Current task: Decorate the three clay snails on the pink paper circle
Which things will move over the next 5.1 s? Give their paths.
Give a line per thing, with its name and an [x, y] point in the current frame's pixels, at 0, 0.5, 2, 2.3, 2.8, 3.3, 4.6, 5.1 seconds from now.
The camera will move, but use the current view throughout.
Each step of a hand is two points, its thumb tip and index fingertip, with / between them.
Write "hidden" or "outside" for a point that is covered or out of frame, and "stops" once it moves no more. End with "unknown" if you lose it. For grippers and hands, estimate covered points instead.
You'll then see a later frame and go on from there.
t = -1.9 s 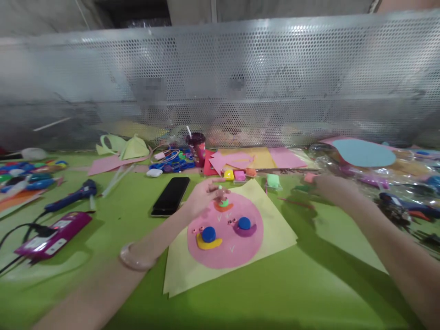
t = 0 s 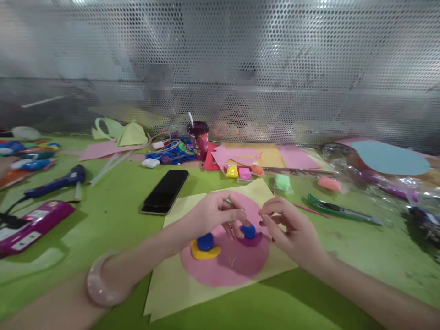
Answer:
left hand: [248, 215]/[241, 213] [220, 179]/[215, 182] [212, 184]/[210, 188] stops
right hand: [264, 216]/[261, 218] [261, 227]/[261, 230] [261, 318]/[253, 273] [276, 289]/[253, 269] [267, 295]/[267, 285] [270, 267]/[260, 274] unknown

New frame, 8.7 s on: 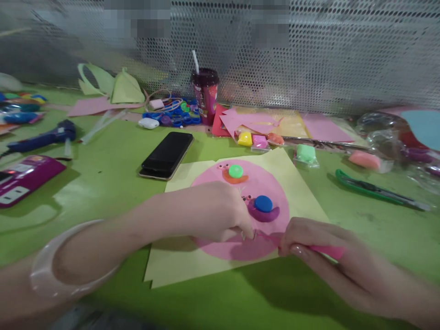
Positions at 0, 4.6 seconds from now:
pink plastic sculpting tool: [309, 247] [344, 256]
right hand: [295, 245]/[283, 254] [320, 251]/[310, 257]

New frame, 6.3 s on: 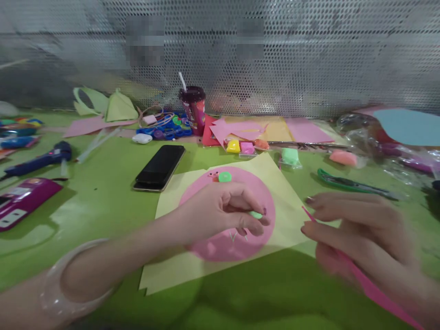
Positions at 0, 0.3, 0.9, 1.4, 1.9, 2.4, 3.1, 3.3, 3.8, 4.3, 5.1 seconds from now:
pink plastic sculpting tool: [351, 266] [277, 213] [271, 220] [270, 220] [275, 216] [277, 216] [277, 212] [275, 215] [275, 208] [284, 199] [301, 182]
small lump of light green clay: [256, 215] [255, 214] [253, 211] [253, 213] [253, 211] [246, 204] [240, 207] [239, 208] [235, 210] [231, 202] [232, 212]
left hand: [268, 228]/[260, 214] [268, 226]/[256, 213] [267, 219]/[254, 215] [267, 221]/[256, 217] [268, 221]/[264, 213] [260, 212]/[262, 197] [254, 209]/[268, 205] [254, 204]/[265, 204] [251, 205]/[266, 202] [245, 193]/[261, 191] [247, 206]/[263, 208]
right hand: [311, 225]/[306, 228] [284, 220]/[273, 213] [280, 230]/[277, 232] [278, 230]/[276, 234] [279, 223]/[280, 232] [280, 224]/[279, 230] [281, 219]/[284, 237] [282, 223]/[285, 245] [279, 215]/[283, 235] [299, 185]/[295, 189] [285, 216]/[279, 218]

